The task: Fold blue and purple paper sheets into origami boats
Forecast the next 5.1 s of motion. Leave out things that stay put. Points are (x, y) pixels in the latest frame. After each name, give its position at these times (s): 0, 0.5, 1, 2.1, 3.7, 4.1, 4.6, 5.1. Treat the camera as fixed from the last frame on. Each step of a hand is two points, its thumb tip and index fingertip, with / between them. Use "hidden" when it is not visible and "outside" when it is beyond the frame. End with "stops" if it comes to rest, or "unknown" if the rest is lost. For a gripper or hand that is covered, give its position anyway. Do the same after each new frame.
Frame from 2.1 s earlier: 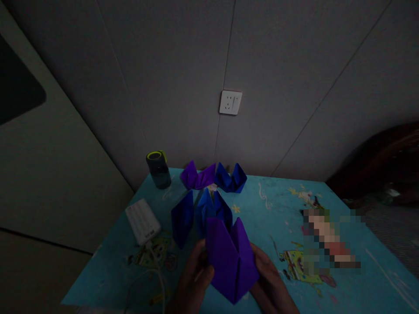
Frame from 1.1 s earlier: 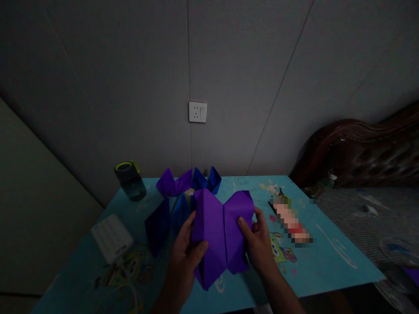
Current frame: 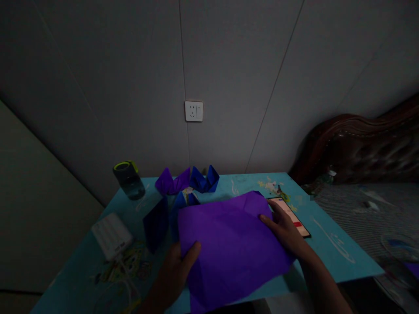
purple origami paper: (232, 249) (243, 237) (243, 240) (236, 257) stops
dark blue origami paper: (192, 200) (192, 200) (192, 200) (205, 210) (221, 207) (221, 208) (228, 207) (237, 239)
left hand: (200, 242)/(201, 250) (210, 254)/(212, 258) (246, 287)/(246, 268) (223, 289)/(224, 253) (217, 209)/(213, 201) (215, 211)/(215, 200) (209, 212)/(214, 203) (199, 257)/(206, 247)
right hand: (260, 215)/(261, 200) (282, 218)/(276, 213) (248, 200)/(245, 192) (216, 207)/(211, 205) (228, 206)/(221, 205) (228, 205)/(225, 204) (242, 196)/(242, 195) (261, 186)/(256, 184)

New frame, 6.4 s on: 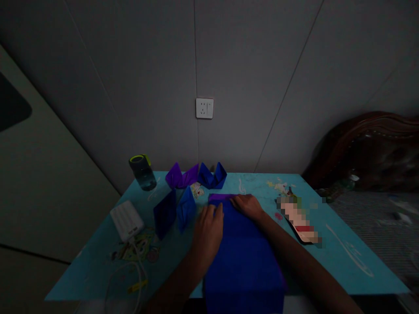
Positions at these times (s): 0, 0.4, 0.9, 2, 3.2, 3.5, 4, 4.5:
dark blue origami paper: (242, 256) (255, 256) (255, 246) (231, 240) (231, 240) (211, 241) (213, 266) (213, 266)
light blue origami paper: (187, 208) (187, 208) (187, 208) (187, 208) (186, 208) (185, 214) (219, 231) (210, 228)
left hand: (219, 216)/(221, 206) (218, 202)/(219, 202) (217, 195)/(218, 196) (240, 250)/(234, 222) (183, 231)/(190, 226) (184, 243)/(192, 236) (209, 233)/(206, 213) (198, 223)/(204, 212)
right hand: (232, 200)/(235, 202) (238, 197)/(239, 199) (259, 196)/(256, 197) (236, 213)/(239, 200) (234, 247)/(236, 227) (224, 241)/(224, 225) (225, 217)/(222, 209) (213, 221)/(222, 201)

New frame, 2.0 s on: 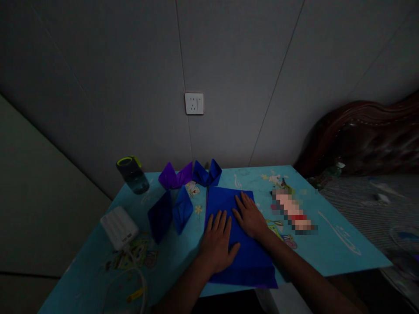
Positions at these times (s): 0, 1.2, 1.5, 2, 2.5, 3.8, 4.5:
dark blue origami paper: (238, 240) (238, 240) (210, 239) (214, 264) stops
light blue origami paper: (183, 208) (183, 208) (181, 214) (217, 229) (208, 226) (209, 218) (217, 221)
left hand: (240, 245)/(232, 217) (181, 232)/(188, 226) (183, 244)/(190, 236) (208, 231)/(204, 212) (196, 222)/(201, 211) (195, 220)/(197, 209) (205, 225)/(212, 211)
right hand: (233, 208)/(236, 195) (233, 241)/(234, 222) (223, 238)/(222, 222) (223, 214)/(219, 206) (211, 219)/(219, 198) (222, 219)/(217, 212) (220, 218)/(219, 223)

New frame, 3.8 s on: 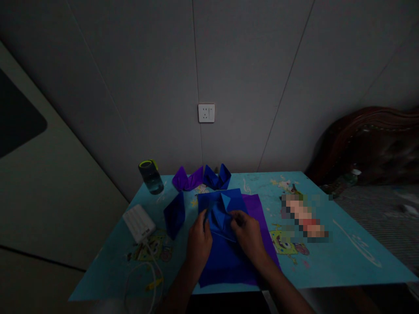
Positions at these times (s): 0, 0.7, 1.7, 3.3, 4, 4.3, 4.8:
light blue origami paper: (221, 218) (229, 220) (233, 235) (234, 228) (230, 246) (229, 253) (214, 234)
left hand: (207, 219)/(209, 210) (217, 224)/(223, 211) (219, 221)/(223, 220) (197, 223)/(195, 220) unknown
right hand: (233, 220)/(228, 213) (231, 219)/(230, 224) (230, 220)/(228, 214) (272, 206)/(270, 212) (272, 209)/(269, 228) (264, 206)/(263, 216) (260, 220)/(251, 219)

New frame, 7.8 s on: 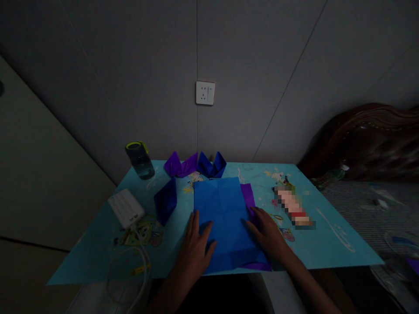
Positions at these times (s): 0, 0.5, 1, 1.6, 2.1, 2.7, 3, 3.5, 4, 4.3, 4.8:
purple origami paper: (249, 205) (211, 182) (205, 203) (193, 245) (193, 245) hidden hidden hidden hidden hidden hidden
dark blue origami paper: (166, 201) (166, 201) (166, 201) (165, 201) (202, 201) (211, 214) (211, 215) (213, 215) (206, 227) stops
left hand: (211, 239)/(212, 223) (214, 239)/(213, 222) (210, 231)/(213, 216) (164, 223)/(166, 218) (187, 237)/(192, 225) (202, 213)/(204, 202) (200, 213)/(200, 201) (197, 212)/(196, 202) unknown
right hand: (248, 221)/(249, 207) (249, 220)/(251, 205) (237, 240)/(233, 219) (227, 247)/(225, 224) (216, 220)/(218, 202) (214, 215)/(219, 194) (220, 211)/(221, 193) (227, 204)/(222, 205) (219, 213)/(214, 214) (218, 214)/(216, 218) (221, 211)/(216, 210)

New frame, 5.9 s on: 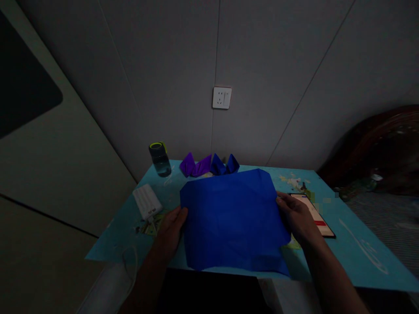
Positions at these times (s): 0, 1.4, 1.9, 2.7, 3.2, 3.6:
dark blue origami paper: (234, 221) (232, 231) (217, 218) (250, 228) (243, 227) (248, 226)
left hand: (187, 209)/(188, 206) (195, 204)/(191, 193) (186, 199)/(179, 189) (221, 248)/(215, 233) (225, 261)/(226, 258) (241, 232)/(244, 223)
right hand: (273, 198)/(269, 193) (270, 195)/(264, 201) (269, 227)/(258, 203) (273, 184)/(269, 184) (257, 190)/(251, 183) (256, 191)/(250, 185)

